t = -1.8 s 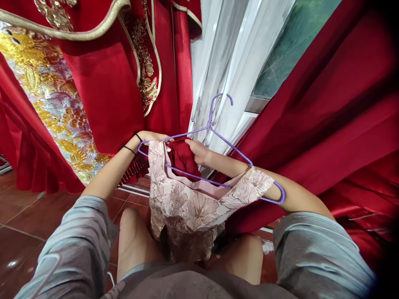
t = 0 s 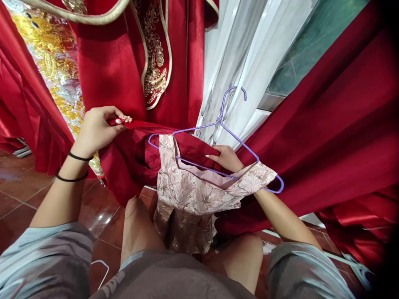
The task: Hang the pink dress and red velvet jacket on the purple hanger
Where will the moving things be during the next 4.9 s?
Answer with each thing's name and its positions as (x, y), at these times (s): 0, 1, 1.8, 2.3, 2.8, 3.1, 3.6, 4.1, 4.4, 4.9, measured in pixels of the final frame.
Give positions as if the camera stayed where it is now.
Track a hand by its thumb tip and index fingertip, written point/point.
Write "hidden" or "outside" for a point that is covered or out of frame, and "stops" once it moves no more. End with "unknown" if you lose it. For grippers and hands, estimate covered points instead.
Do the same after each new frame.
pink floral dress: (192, 199) (192, 199) (209, 209) (202, 222) (197, 224) stops
red velvet jacket: (153, 154) (191, 166) (200, 158) (206, 164) (201, 174) (206, 166) (204, 167) (204, 164) (203, 161) (210, 166)
left hand: (124, 127)/(123, 122) (181, 143)/(178, 136) (233, 166)/(233, 159) (230, 159)/(232, 163) (199, 159)/(194, 152) (201, 166)/(199, 164) (169, 155)/(162, 156) (173, 162)/(168, 164) (203, 168)/(193, 161) (226, 153)/(216, 159)
right hand: (207, 156)/(210, 158) (249, 168)/(247, 165) (323, 137)/(311, 132) (219, 188)/(222, 188) (224, 168)/(237, 157) (229, 161)/(231, 150) (217, 172)/(225, 169) (207, 173)/(207, 174) (215, 186)/(216, 183) (195, 186)/(196, 178)

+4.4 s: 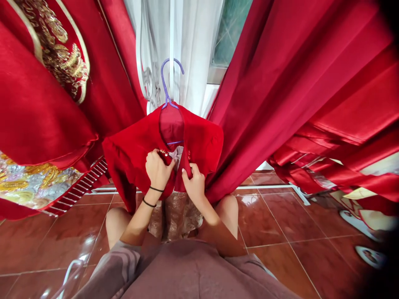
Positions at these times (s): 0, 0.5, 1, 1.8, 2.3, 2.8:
left hand: (170, 157)/(158, 152) (184, 135)/(177, 144) (165, 158)/(163, 161) (160, 154)/(171, 141) (154, 156)/(156, 159) (147, 152)/(148, 149)
right hand: (185, 170)/(186, 166) (163, 177)/(164, 169) (171, 188)/(172, 183) (196, 188)/(197, 189) (193, 180)/(195, 185) (201, 183)/(206, 180)

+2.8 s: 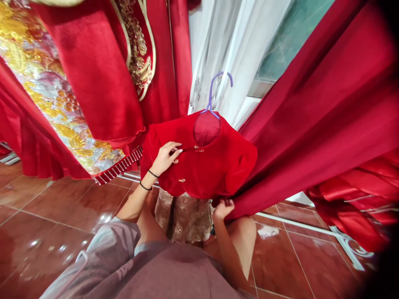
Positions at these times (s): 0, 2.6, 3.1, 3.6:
pink floral dress: (184, 212) (184, 212) (192, 190) (192, 182)
red velvet jacket: (196, 158) (200, 159) (209, 184) (228, 236)
purple hanger: (209, 109) (209, 109) (205, 121) (205, 119)
left hand: (179, 150)/(180, 148) (167, 142)/(173, 147) (132, 133)/(155, 138) (156, 136)/(156, 135)

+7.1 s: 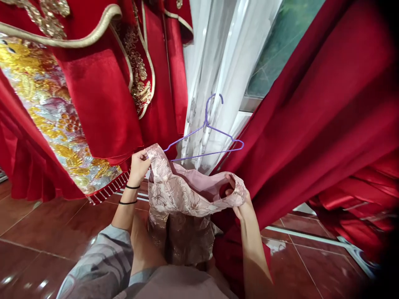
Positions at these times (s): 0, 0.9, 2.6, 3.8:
red velvet jacket: (240, 264) (240, 264) hidden (191, 210)
purple hanger: (206, 133) (197, 131) (201, 133) (201, 133)
left hand: (158, 155)/(157, 152) (152, 147)/(148, 145) (148, 168)/(135, 160) (185, 179)/(187, 178)

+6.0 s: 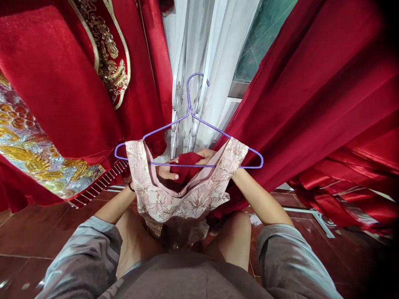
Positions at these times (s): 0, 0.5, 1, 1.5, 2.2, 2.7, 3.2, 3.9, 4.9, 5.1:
pink floral dress: (181, 208) (181, 208) (181, 208) (181, 208) (181, 208) (181, 208) (181, 208) (196, 203) (182, 220) (192, 210)
red velvet jacket: (187, 168) (177, 165) (178, 157) (151, 154) (158, 167) (169, 155) (184, 147) (181, 159) (183, 162) (185, 159)
purple hanger: (190, 125) (190, 125) (190, 125) (190, 125) (190, 125) (190, 125) (193, 123) (193, 114) stops
left hand: (186, 173)/(186, 165) (167, 156)/(172, 153) (142, 142)/(145, 135) (89, 144)/(99, 136) (189, 174)/(188, 177) (166, 176)/(159, 186) (162, 173)/(156, 184) (223, 156)/(220, 144) (202, 149)/(204, 155) (200, 146)/(203, 150)

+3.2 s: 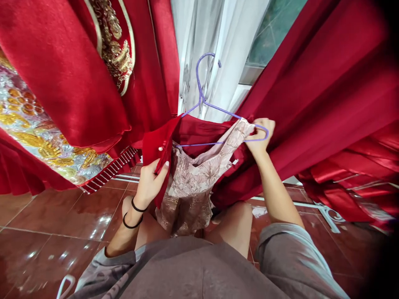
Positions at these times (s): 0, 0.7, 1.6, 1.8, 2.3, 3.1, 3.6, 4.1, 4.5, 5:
pink floral dress: (190, 183) (206, 194) (190, 207) (200, 198) stops
red velvet jacket: (190, 137) (187, 149) (190, 153) (191, 150) (189, 150) (195, 143) (194, 143) (198, 151) (194, 147) (195, 142)
purple hanger: (202, 110) (202, 100) stops
left hand: (168, 162)/(163, 174) (231, 147)/(228, 134) (209, 139)/(211, 145) (207, 135)/(210, 140) (205, 153)/(197, 160) (178, 154)/(178, 155) (151, 152)/(150, 155) (173, 164)/(175, 171) (185, 172)/(178, 168) (179, 165)/(173, 159)
right hand: (234, 136)/(234, 134) (250, 132)/(252, 129) (208, 162)/(208, 159) (195, 178)/(196, 167) (242, 160)/(250, 155) (204, 156)/(218, 144) (214, 156)/(215, 150) (196, 156)/(191, 151) (203, 168)/(205, 163) (222, 176)/(221, 171)

